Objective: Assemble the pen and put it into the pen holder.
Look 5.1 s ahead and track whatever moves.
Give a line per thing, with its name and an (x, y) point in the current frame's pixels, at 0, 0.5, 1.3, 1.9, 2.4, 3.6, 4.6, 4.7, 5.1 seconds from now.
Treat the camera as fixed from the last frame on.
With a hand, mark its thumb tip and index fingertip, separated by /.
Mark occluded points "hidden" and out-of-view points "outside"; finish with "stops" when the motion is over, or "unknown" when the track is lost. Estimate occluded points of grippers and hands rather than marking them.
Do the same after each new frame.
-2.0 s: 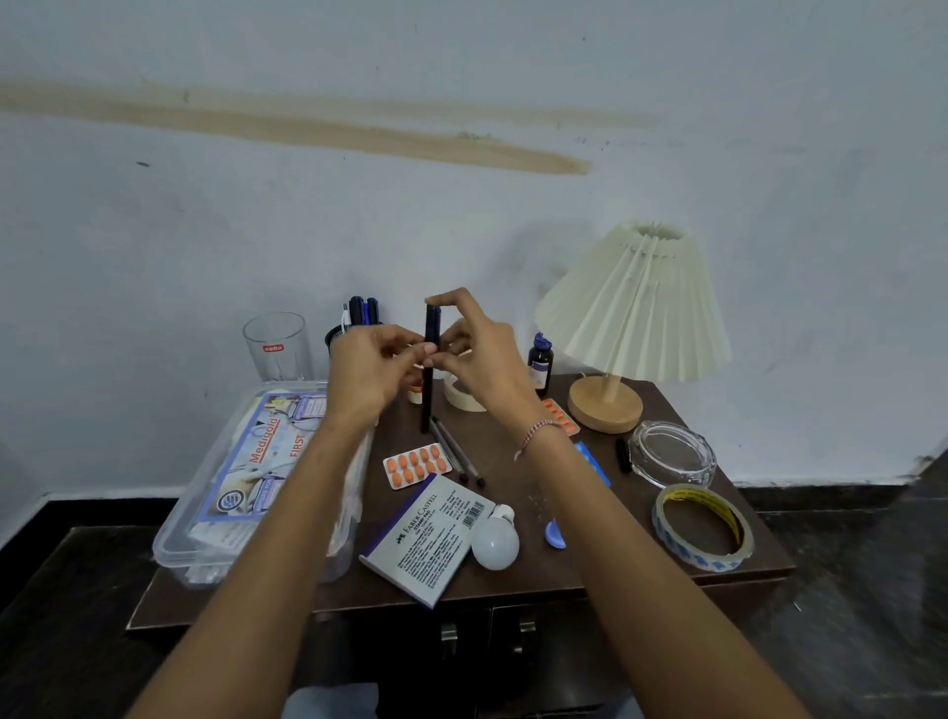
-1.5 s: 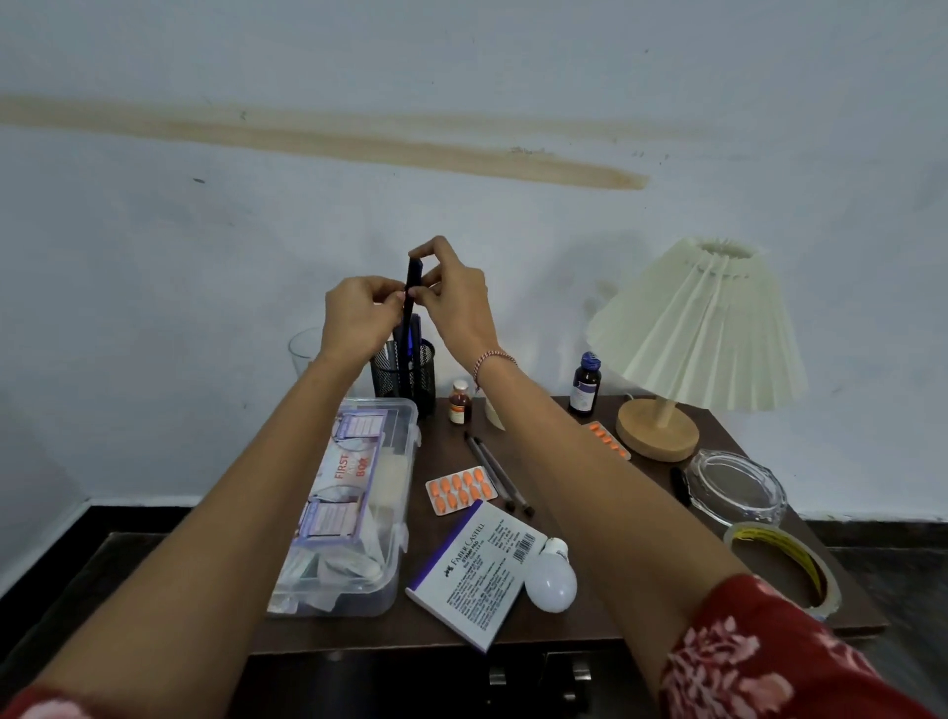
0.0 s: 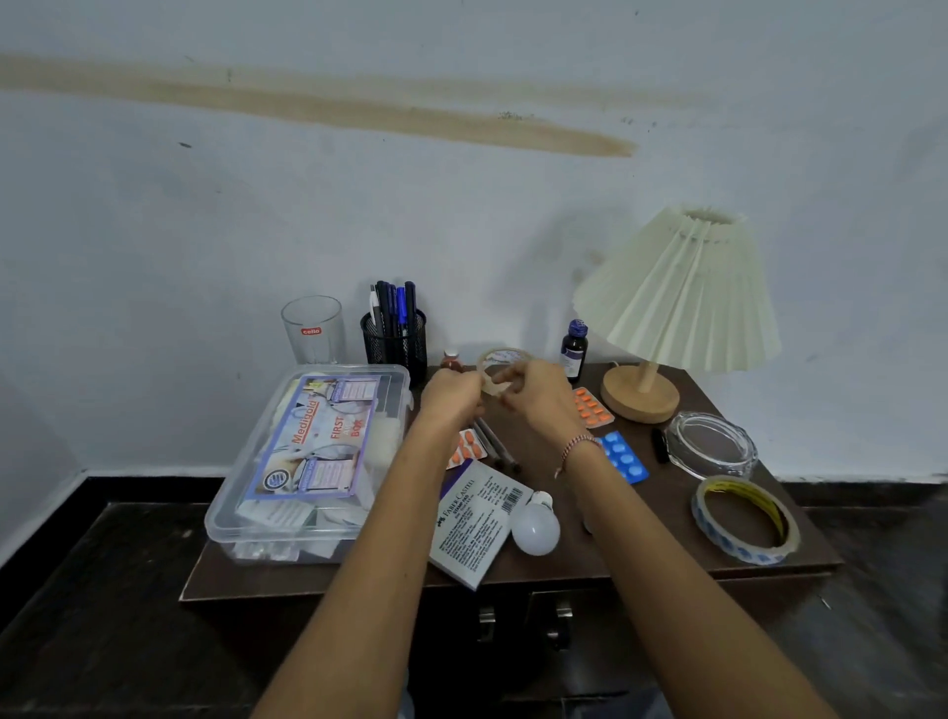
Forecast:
clear ballpoint pen barrel: (501, 448) (501, 448) (504, 429) (516, 394) (509, 377) (511, 386) (515, 375) stops
black pen cap: hidden hidden hidden hidden (576, 428) (541, 347) (555, 334) (551, 338) (537, 343)
left hand: (475, 385)/(485, 388) (486, 403)/(488, 406) (480, 399)/(485, 404) (513, 379)/(508, 381) (510, 362)/(501, 357) (517, 374)/(508, 367) (516, 379)/(512, 372) (518, 378)/(513, 371) (527, 370)/(521, 362)
right hand: (502, 395)/(493, 381) (504, 430)/(497, 416) (497, 427)/(500, 407) (520, 393)/(511, 374) (594, 402)/(575, 400) (537, 342)/(544, 323) (543, 335)/(557, 311) (538, 342)/(549, 317) (531, 344)/(545, 319)

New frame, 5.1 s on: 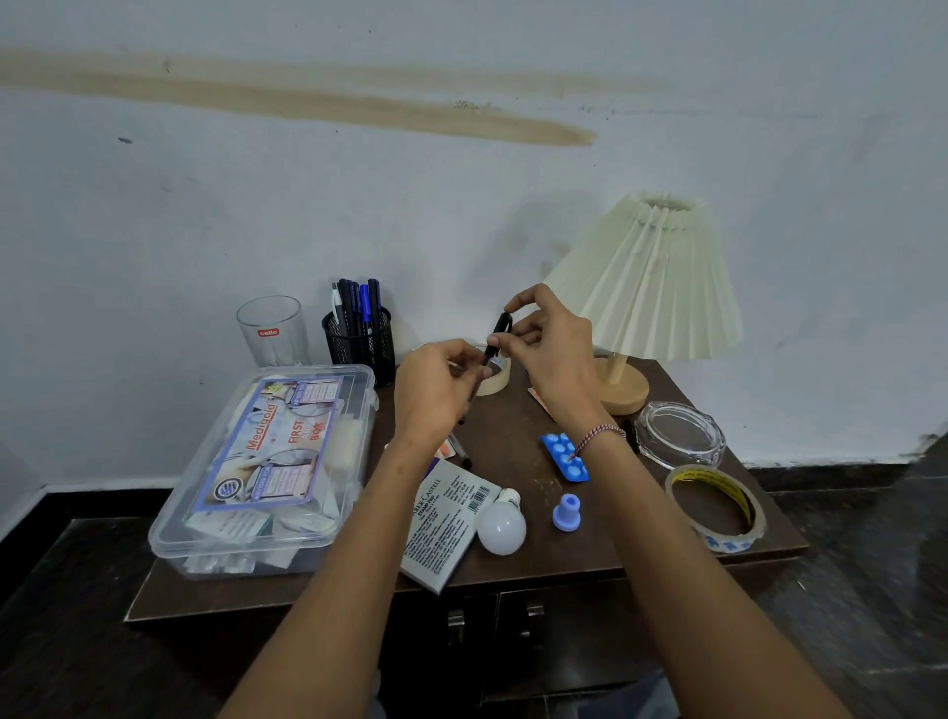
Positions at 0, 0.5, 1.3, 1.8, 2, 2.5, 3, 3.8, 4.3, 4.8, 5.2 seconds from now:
clear ballpoint pen barrel: (478, 374) (478, 379) (475, 381) (477, 374) (465, 359) (368, 289) (363, 313) hidden hidden hidden hidden
clear ballpoint pen barrel: (459, 449) (459, 449) (459, 449) (459, 449) (459, 449) (459, 449) (459, 449) (459, 449) (459, 449) (469, 436) (472, 407)
black pen cap: (498, 335) (487, 330) (484, 327) (486, 319) (461, 311) (364, 246) (362, 279) hidden hidden hidden hidden
left hand: (491, 364)/(485, 356) (484, 362)/(480, 340) (479, 363)/(475, 343) (480, 355)/(475, 334) (460, 341)/(455, 322) (359, 272)/(361, 255) (349, 299)/(362, 297) (398, 335)/(407, 344) (431, 416)/(440, 417) (445, 414)/(456, 408) (450, 401)/(444, 387)
right hand: (492, 336)/(506, 310) (492, 342)/(491, 303) (470, 384)/(476, 295) (471, 376)/(476, 288) (461, 353)/(449, 274) (372, 243)/(356, 218) (371, 286)/(369, 270) (418, 320)/(413, 313) (468, 417)/(464, 415) (467, 430)/(464, 416) (475, 417)/(472, 399)

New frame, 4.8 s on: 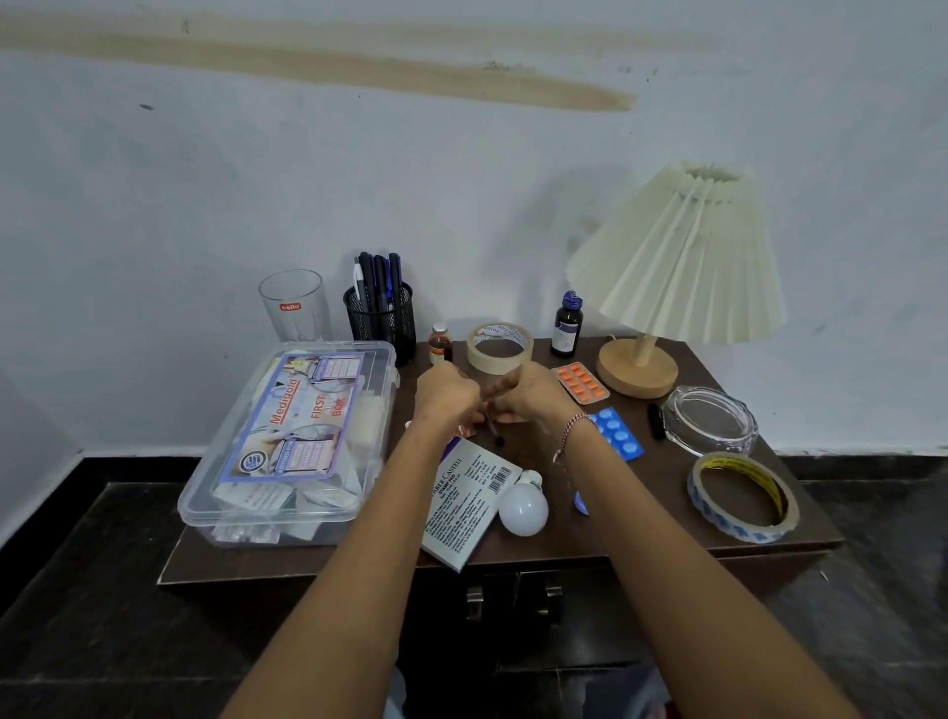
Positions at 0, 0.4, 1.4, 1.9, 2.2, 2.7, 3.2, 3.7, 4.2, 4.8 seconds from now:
clear ballpoint pen barrel: (489, 417) (492, 388) (518, 364) (522, 365) (521, 364) (509, 360) (493, 363) (491, 354) (491, 351) (493, 345)
black pen cap: (656, 421) (656, 421) hidden hidden hidden (560, 359) (537, 290) (527, 294) (530, 293) (522, 300)
left hand: (464, 395)/(476, 388) (470, 382)/(464, 367) (521, 355)/(515, 360) (527, 353)/(519, 356) (528, 355)/(519, 358) (521, 353)/(510, 351) (506, 363)/(496, 356) (499, 359)/(489, 350) (495, 356)/(489, 348) (498, 341)/(500, 326)
right hand: (487, 411)/(483, 397) (495, 398)/(492, 379) (653, 389)/(651, 379) (641, 397)/(641, 387) (639, 396)/(638, 388) (557, 340)/(559, 328) (549, 287)/(550, 261) (537, 287)/(538, 259) (542, 286)/(545, 260) (534, 297)/(530, 269)

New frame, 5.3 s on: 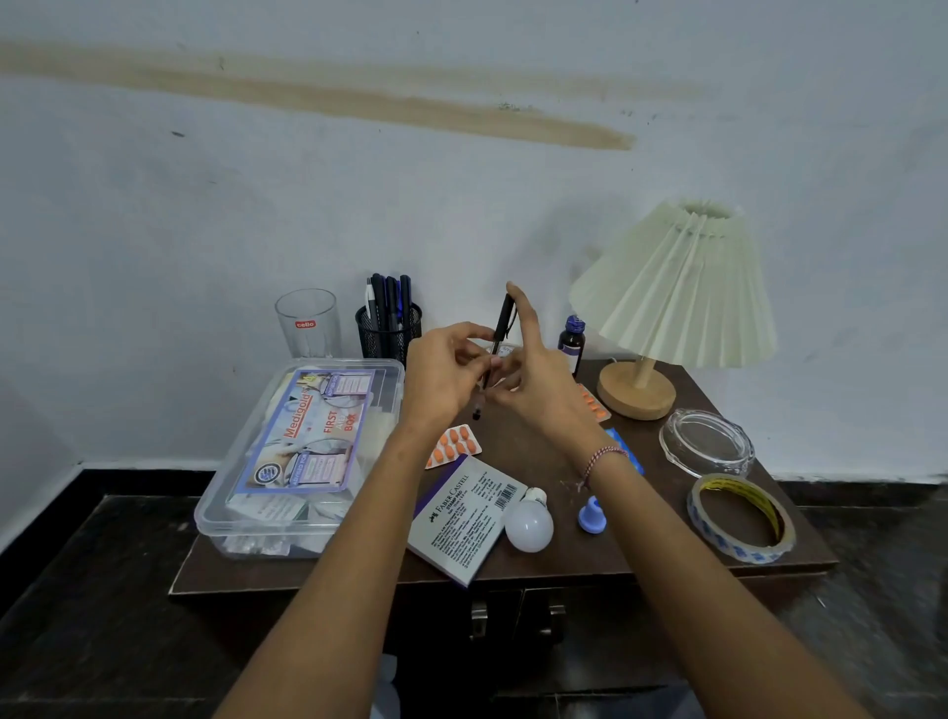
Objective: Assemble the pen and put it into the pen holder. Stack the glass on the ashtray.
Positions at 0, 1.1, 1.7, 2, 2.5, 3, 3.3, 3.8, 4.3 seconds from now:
clear ballpoint pen barrel: (490, 368) (414, 297) (396, 309) hidden hidden hidden hidden hidden hidden
black pen cap: (505, 317) (422, 256) (397, 273) (393, 291) hidden hidden hidden hidden hidden
left hand: (490, 358)/(493, 336) (408, 271)/(409, 272) (385, 303)/(392, 294) (380, 310)/(395, 303) (382, 304)/(394, 297) (408, 322)/(421, 313) (429, 345)/(444, 335) (466, 374)/(477, 367) (427, 414)/(435, 402)
right hand: (486, 391)/(511, 284) (425, 281)/(418, 235) (409, 292)/(391, 262) (410, 302)/(386, 272) (421, 295)/(398, 273) (444, 313)/(426, 304) (478, 339)/(461, 326) (508, 362)/(494, 353) (472, 388)/(455, 380)

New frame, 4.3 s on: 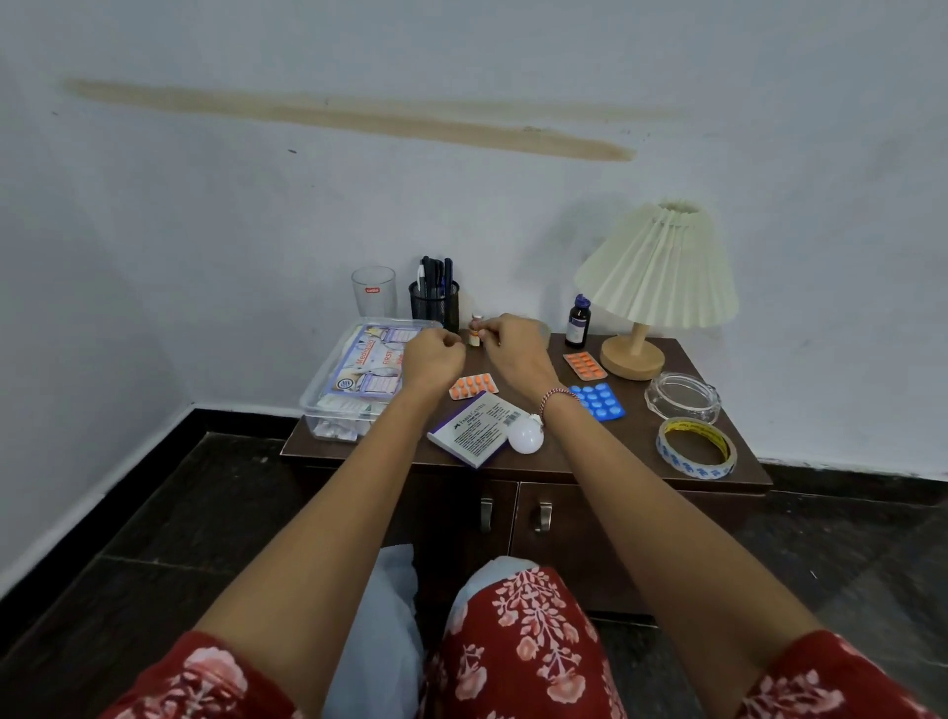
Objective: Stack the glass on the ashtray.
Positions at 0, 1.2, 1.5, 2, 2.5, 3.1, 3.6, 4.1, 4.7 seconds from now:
left hand: (455, 346)/(462, 341) (415, 350)/(425, 342) (435, 342)/(442, 332) (439, 350)/(446, 338) (451, 354)/(453, 343) (404, 351)/(407, 338) (423, 374)/(417, 372) (424, 392)/(431, 375) (425, 411)/(428, 403)
right hand: (487, 329)/(477, 326) (501, 342)/(493, 335) (525, 341)/(514, 337) (529, 347)/(523, 342) (510, 330)/(502, 325) (462, 334)/(455, 332) (435, 334)/(438, 352) (430, 336)/(437, 346) (426, 339)/(436, 346)

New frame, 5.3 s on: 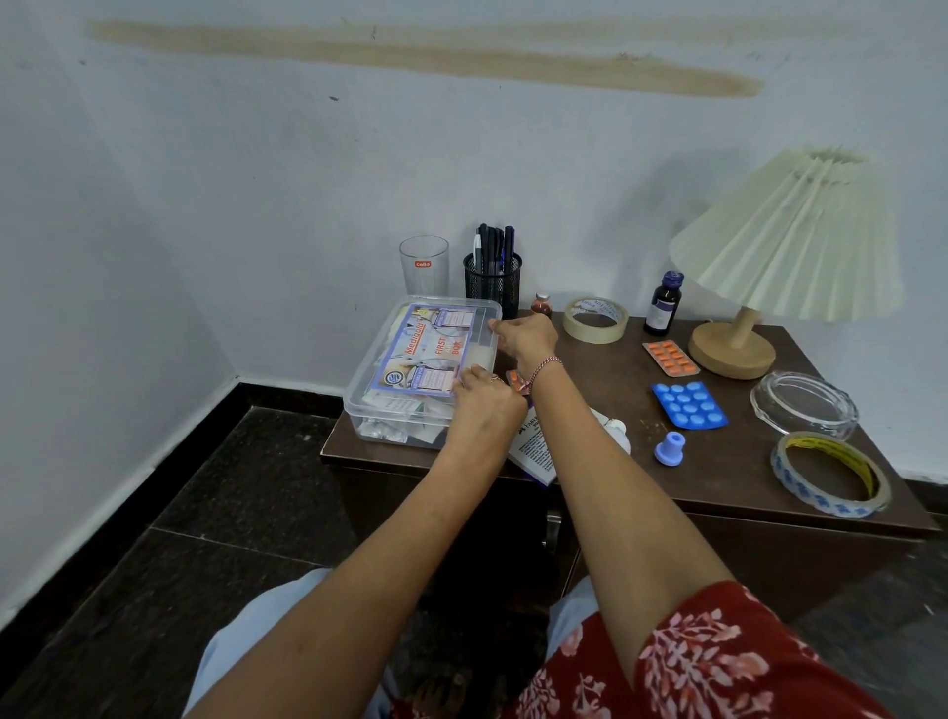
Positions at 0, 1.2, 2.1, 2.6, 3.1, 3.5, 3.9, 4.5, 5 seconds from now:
clear glass ashtray: (803, 406) (803, 406) (808, 399) (812, 385) (735, 359) (627, 316) (525, 290) (450, 313) (421, 303)
left hand: (480, 392)/(475, 369) (776, 368)/(768, 374) (786, 386)/(769, 388) (779, 360)/(767, 374) (685, 347)/(699, 360) (569, 301)/(586, 316) (497, 270)/(482, 282) (424, 308)/(410, 302) (394, 299)/(382, 297)
right hand: (482, 324)/(492, 333) (833, 370)/(823, 381) (829, 378)/(829, 396) (840, 368)/(856, 373) (759, 357)/(782, 345) (639, 335)/(660, 291) (563, 314)/(553, 291) (487, 332)/(477, 321) (464, 292)/(442, 292)

